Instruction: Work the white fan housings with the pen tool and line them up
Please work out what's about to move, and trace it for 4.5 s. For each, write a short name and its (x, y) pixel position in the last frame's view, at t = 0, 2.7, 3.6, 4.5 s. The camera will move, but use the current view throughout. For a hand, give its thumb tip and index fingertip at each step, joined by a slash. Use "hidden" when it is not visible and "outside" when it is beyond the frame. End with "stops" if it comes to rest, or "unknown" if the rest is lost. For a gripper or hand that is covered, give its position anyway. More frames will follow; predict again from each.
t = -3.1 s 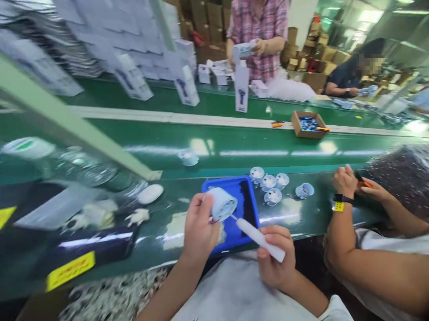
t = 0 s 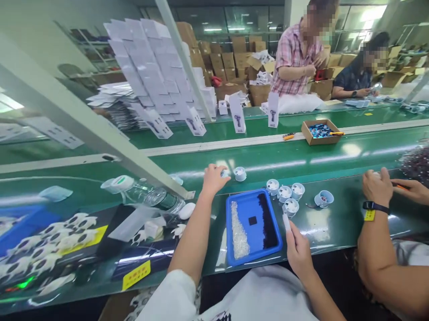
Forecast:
white pen tool: (288, 226) (254, 215) (273, 208) hidden
white cylindrical fan housing: (225, 173) (224, 155) (242, 172) (247, 189)
left hand: (229, 179)/(227, 172) (226, 146)/(219, 152) (244, 165)/(242, 167) (237, 193)/(236, 192)
right hand: (287, 231)/(281, 222) (252, 215)/(253, 216) (269, 215)/(270, 206) unknown

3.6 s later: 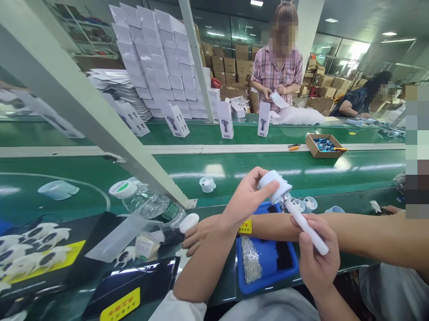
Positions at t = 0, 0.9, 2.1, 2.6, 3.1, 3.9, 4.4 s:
white pen tool: (306, 227) hidden (281, 237) (281, 241) (277, 239) (272, 244) (269, 246)
white cylindrical fan housing: (275, 186) (286, 208) (227, 185) (225, 176) (227, 166) (221, 156) (216, 156)
left hand: (282, 180)/(272, 181) (282, 213)/(272, 210) (233, 180)/(229, 182) (230, 173)/(224, 172) (230, 166)/(226, 161) (219, 150)/(217, 147) (215, 152)/(212, 144)

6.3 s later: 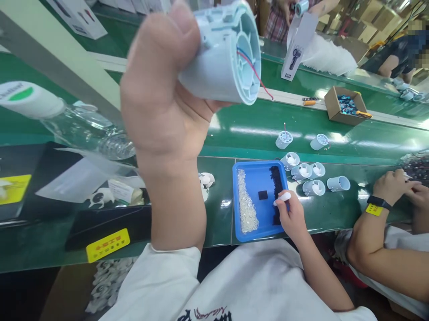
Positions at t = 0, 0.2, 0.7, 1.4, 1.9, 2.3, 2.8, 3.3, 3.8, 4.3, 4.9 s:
white pen tool: (283, 198) (275, 197) (332, 174) (335, 176) (294, 191) (306, 173) (290, 194) (274, 204) (278, 202) (287, 203) (309, 186)
white cylindrical fan housing: hidden (257, 65) (310, 121) (323, 134) (320, 172) (316, 145) (263, 138) (232, 125) (245, 101) (247, 89) (289, 121)
right hand: (280, 201)/(278, 200) (271, 197)/(268, 197) (332, 179)/(332, 172) (332, 179)/(331, 172) (294, 193)/(275, 191) (302, 180)/(288, 173) (288, 194)/(286, 188) (274, 202)/(270, 201) (275, 204)/(274, 204) (284, 203)/(281, 202) (305, 189)/(306, 183)

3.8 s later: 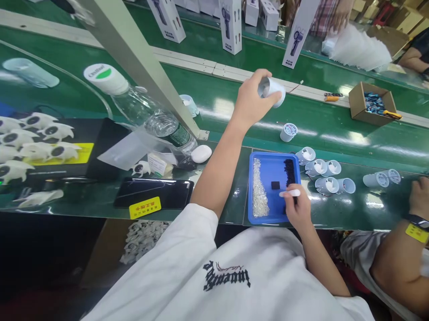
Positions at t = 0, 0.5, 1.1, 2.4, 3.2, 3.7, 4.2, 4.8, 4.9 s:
white pen tool: (290, 193) (298, 195) (326, 179) (300, 183) (289, 182) (290, 193) (289, 198) (288, 197) (285, 195)
white cylindrical fan housing: (272, 91) (280, 78) (330, 105) hidden (291, 131) (296, 132) stops
white cylindrical fan housing: (189, 105) (189, 105) (189, 105) (189, 105) (189, 105) hidden hidden (290, 104) (289, 102)
left hand: (276, 98)/(273, 80) (279, 70)/(270, 69) (312, 101)/(311, 107) unknown
right hand: (287, 194)/(285, 194) (296, 195)/(293, 194) (321, 181)/(323, 175) (300, 186)/(285, 175) (284, 187)/(289, 183) (286, 193)/(282, 188) (291, 197)/(281, 192) (289, 196)/(283, 194) (285, 195)/(280, 193)

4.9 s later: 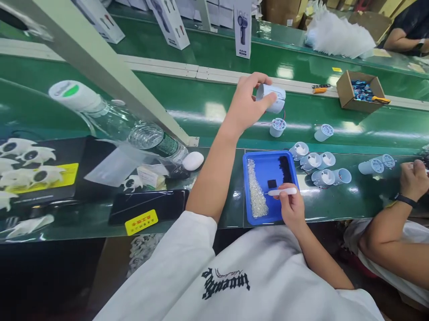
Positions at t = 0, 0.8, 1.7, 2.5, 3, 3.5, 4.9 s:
white pen tool: (282, 192) (285, 190) (298, 188) (299, 176) (337, 158) (307, 176) (333, 161)
white cylindrical fan housing: (271, 98) (276, 93) (276, 84) (298, 87) (301, 118) (295, 106) (299, 120)
left hand: (278, 92)/(269, 85) (272, 90)/(273, 82) (268, 68)/(271, 68) (283, 72)/(286, 82) (307, 100)/(303, 104) (298, 91)/(292, 96) (311, 105)/(299, 111)
right hand: (281, 191)/(277, 190) (282, 191)/(281, 192) (296, 188)/(294, 186) (295, 177)/(298, 173) (334, 161)/(342, 158) (306, 179)/(305, 175) (328, 166)/(336, 159)

